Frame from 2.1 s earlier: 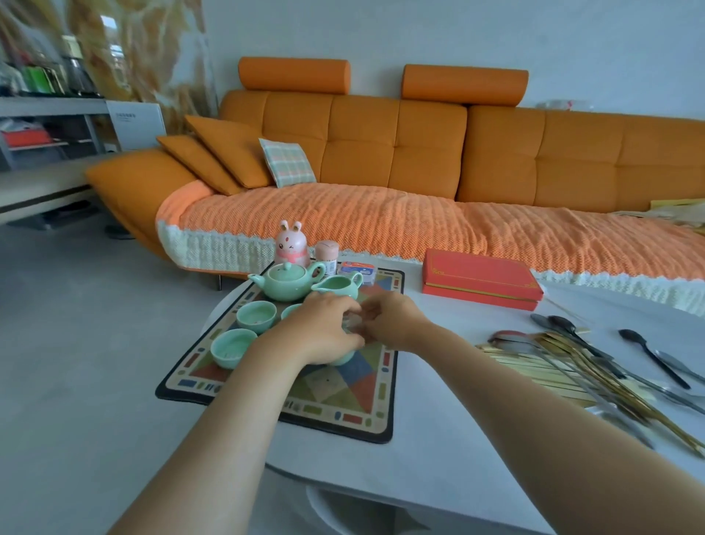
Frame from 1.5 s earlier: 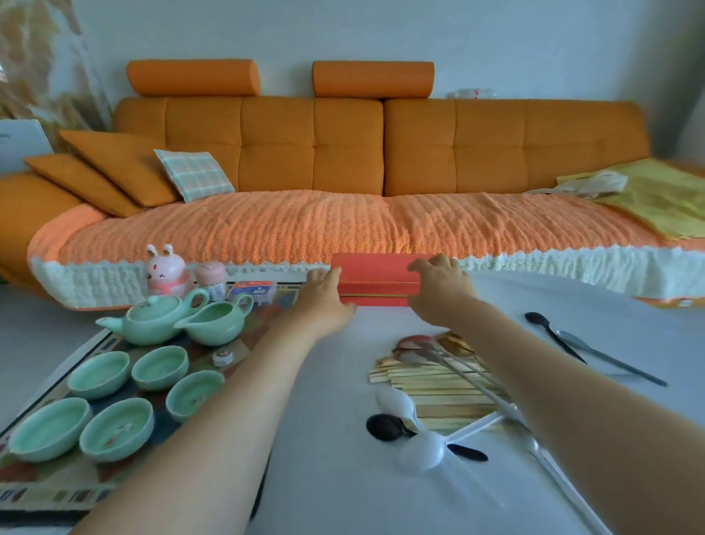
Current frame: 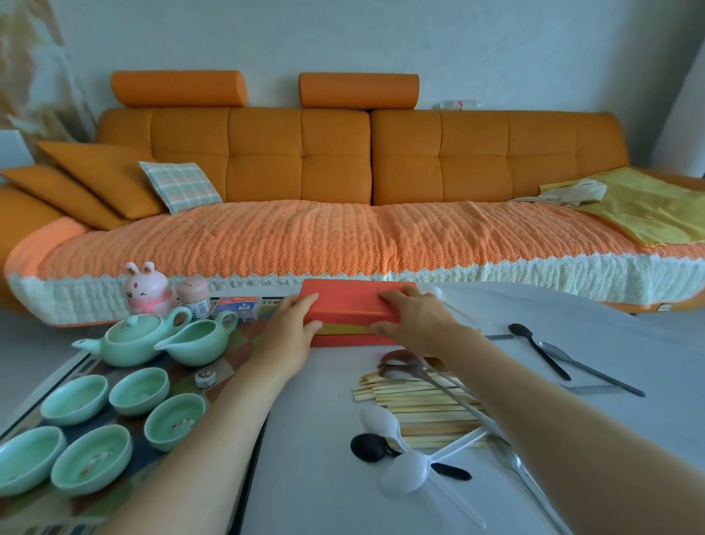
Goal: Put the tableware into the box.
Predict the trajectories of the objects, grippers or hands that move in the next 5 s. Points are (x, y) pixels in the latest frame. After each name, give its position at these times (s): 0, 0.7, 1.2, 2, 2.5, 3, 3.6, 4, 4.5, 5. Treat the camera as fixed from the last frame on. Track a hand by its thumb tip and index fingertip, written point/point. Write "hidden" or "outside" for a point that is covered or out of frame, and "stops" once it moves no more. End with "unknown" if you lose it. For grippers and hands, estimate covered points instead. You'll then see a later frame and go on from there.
red box lid: (355, 300) (419, 265) (537, 297) (571, 316) (554, 316) stops
red box base with gold lining: (352, 333) (366, 319) stops
white plastic spoon: (455, 306) (455, 306) (455, 306) (442, 305) (434, 305) (412, 285) hidden hidden hidden hidden
small steel spoon: (493, 338) (493, 338) (493, 338) (493, 338) (493, 338) (493, 338) (493, 338) (493, 338) (459, 331) (398, 290)
left hand: (318, 315)/(315, 287) (395, 274)/(365, 223) (537, 333)/(520, 307) (516, 325)/(508, 311) (408, 324)/(414, 314) (395, 285)/(408, 264) (369, 309)/(366, 295) (441, 330)/(448, 311) (448, 330)/(456, 310) (379, 290)/(390, 277)
right hand: (368, 324)/(383, 289) (483, 289)/(453, 257) (610, 331)/(587, 299) (531, 318)/(529, 299) (449, 326)/(458, 327) (441, 285)/(423, 278) (405, 303)/(381, 301) (491, 325)/(477, 325) (479, 335)/(464, 335) (433, 292)/(414, 290)

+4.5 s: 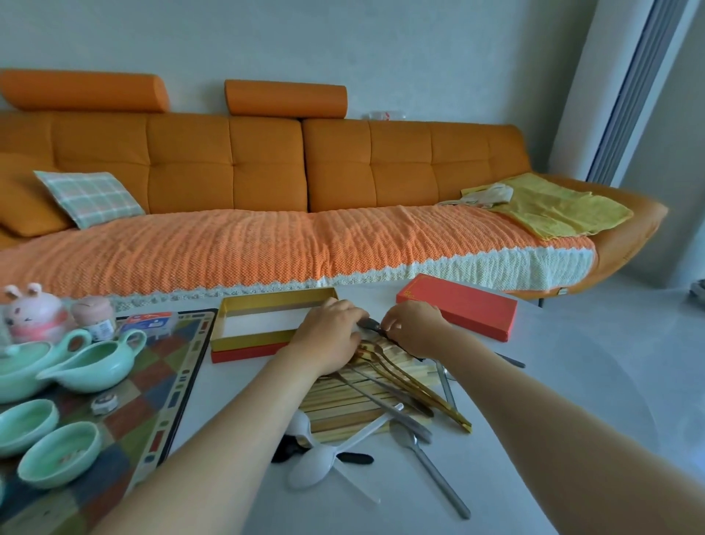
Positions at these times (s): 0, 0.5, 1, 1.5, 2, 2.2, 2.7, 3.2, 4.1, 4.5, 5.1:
small steel spoon: (374, 327) (314, 293) (284, 329) (275, 331) (264, 334) stops
long metal spoon: (380, 385) (380, 385) (380, 385) (380, 385) (380, 385) (335, 354) (285, 308) (263, 311) (251, 321) (252, 330) (252, 330)
long steel spoon: (371, 398) (371, 398) (371, 398) (371, 398) (371, 398) (371, 398) (371, 398) (371, 398) (371, 398) (371, 398) (328, 332)
left hand: (360, 326)/(368, 308) (293, 294)/(304, 280) (272, 324)/(277, 323) (301, 336)/(307, 328) (317, 373)/(325, 346) (304, 349)/(314, 321) (251, 310)/(261, 298) (217, 324)/(231, 304) (218, 330)/(234, 312) (279, 349)/(299, 339) (309, 339)/(320, 315)
right hand: (391, 328)/(380, 330) (346, 292)/(329, 292) (312, 312)/(291, 320) (318, 327)/(311, 330) (374, 371)/(374, 376) (367, 349)/(364, 354) (324, 307)/(303, 308) (303, 306)/(278, 306) (295, 314)/(273, 313) (311, 367)/(323, 360) (334, 340)/(340, 351)

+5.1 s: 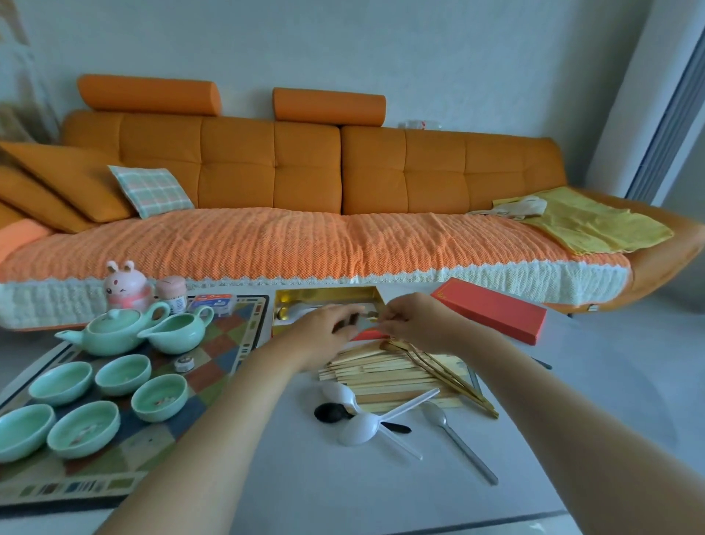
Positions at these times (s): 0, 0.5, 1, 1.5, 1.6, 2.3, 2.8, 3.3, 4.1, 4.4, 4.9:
long steel spoon: (372, 320) (333, 289) (323, 304) (335, 311) stops
pair of wooden chopsticks: hidden hidden hidden hidden hidden (356, 358) (314, 336) (323, 303) hidden hidden hidden
left hand: (359, 323)/(368, 304) (298, 287)/(298, 272) (310, 306)/(308, 302) (313, 307)/(308, 296) (316, 304)/(313, 294) (337, 352)/(353, 347) (273, 315)/(282, 320) (279, 302)/(285, 291) (315, 337)/(320, 317) (327, 329)/(334, 318) (375, 372)/(379, 365)
right hand: (380, 326)/(386, 335) (351, 284)/(334, 285) (335, 298)/(316, 300) (340, 303)/(327, 296) (348, 296)/(332, 295) (376, 351)/(355, 348) (361, 339)/(346, 335) (369, 297)/(357, 298) (372, 335)/(350, 340) (384, 332)/(359, 329) (375, 365)/(370, 364)

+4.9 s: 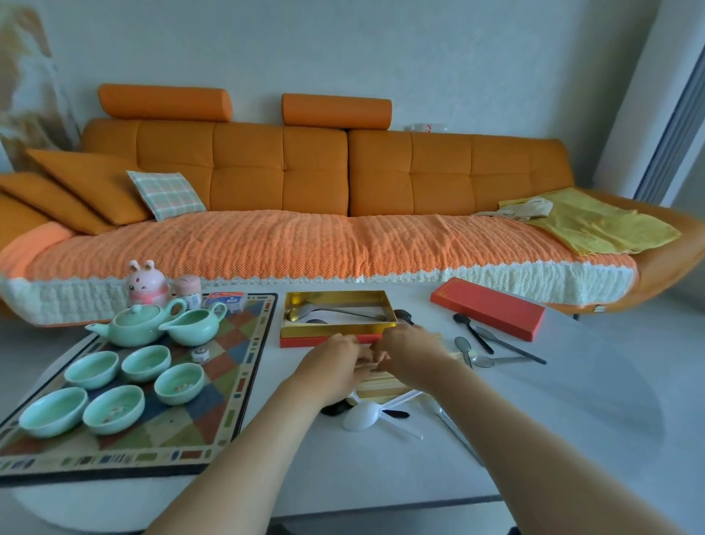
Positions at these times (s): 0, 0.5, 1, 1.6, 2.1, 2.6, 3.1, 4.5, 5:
long gold spoon: (388, 362) (380, 392) stops
pair of wooden chopsticks: hidden hidden hidden (365, 362) (328, 337) (330, 310) hidden hidden hidden
pair of wooden chopsticks: hidden hidden hidden hidden (316, 373) (316, 373) (316, 373) (322, 314) hidden
left hand: (375, 364)/(380, 358) (348, 361)/(347, 362) (325, 351)/(326, 355) (349, 361)/(350, 361) (270, 321)/(276, 324) (284, 308)/(289, 303) (319, 329)/(321, 314) (287, 313)/(293, 310) (320, 321)/(320, 311)
right hand: (376, 357)/(372, 357) (354, 353)/(349, 358) (393, 353)/(357, 357) (384, 355)/(379, 356) (395, 346)/(374, 344) (380, 305)/(369, 305) (373, 313)/(358, 316) (362, 311)/(348, 310) (385, 309)/(366, 311)

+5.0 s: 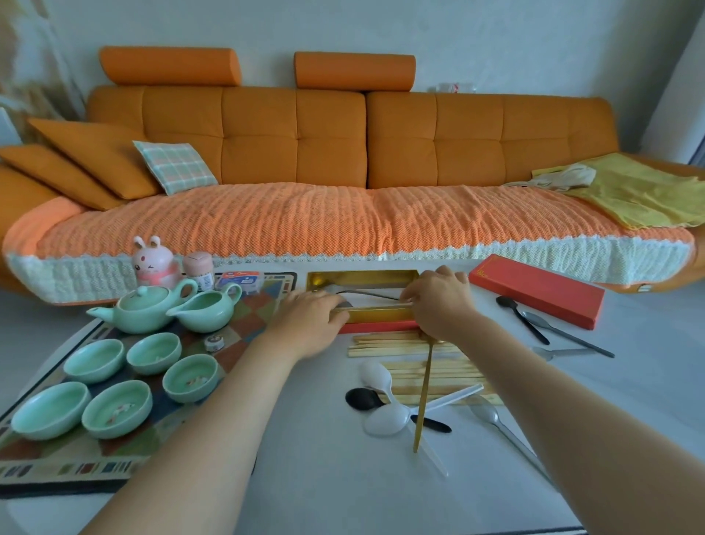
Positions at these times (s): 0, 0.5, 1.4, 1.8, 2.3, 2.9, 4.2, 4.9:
pair of wooden chopsticks: hidden hidden (381, 346) (363, 337) (335, 287) (366, 310) (367, 305) hidden
pair of wooden chopsticks: hidden hidden hidden hidden hidden hidden (370, 344) (359, 297)
left hand: (347, 307)/(346, 294) (353, 312)/(347, 299) (369, 346)/(372, 345) (330, 322)/(338, 327) (286, 282)/(294, 284) (350, 313)/(352, 297) (348, 337)/(354, 340) (333, 313)/(337, 282)
right hand: (422, 292)/(399, 294) (397, 300)/(393, 312) (390, 341)/(383, 342) (379, 340)/(370, 333) (388, 289)/(372, 284) (404, 295)/(385, 299) (378, 341)/(368, 331) (399, 288)/(383, 291)

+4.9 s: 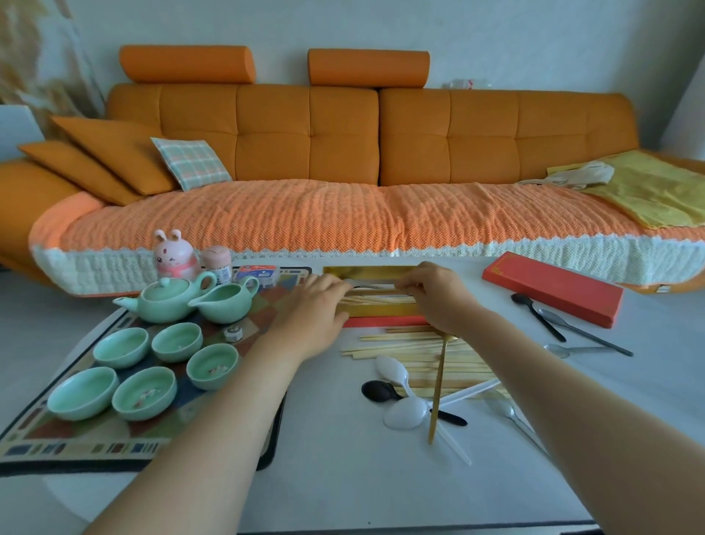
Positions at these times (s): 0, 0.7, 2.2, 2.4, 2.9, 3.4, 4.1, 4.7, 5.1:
pair of wooden chopsticks: hidden hidden (374, 282) (382, 298) stops
pair of brown wooden chopsticks: hidden hidden (409, 332) (409, 332) (409, 332) (406, 335) (402, 340) (351, 319) (365, 287)
left hand: (349, 306)/(353, 276) (373, 311)/(380, 297) (337, 290)/(343, 268) (356, 303)/(357, 285) (373, 315)/(370, 290) (403, 329)/(411, 331) (359, 329)/(374, 329) (296, 302)/(306, 306) (312, 281)/(322, 281)
right hand: (415, 283)/(398, 286) (420, 295)/(401, 295) (415, 276)/(404, 275) (417, 288)/(403, 288) (413, 304)/(400, 303) (469, 311)/(452, 322) (424, 332)/(415, 324) (401, 312)/(394, 305) (416, 280)/(405, 283)

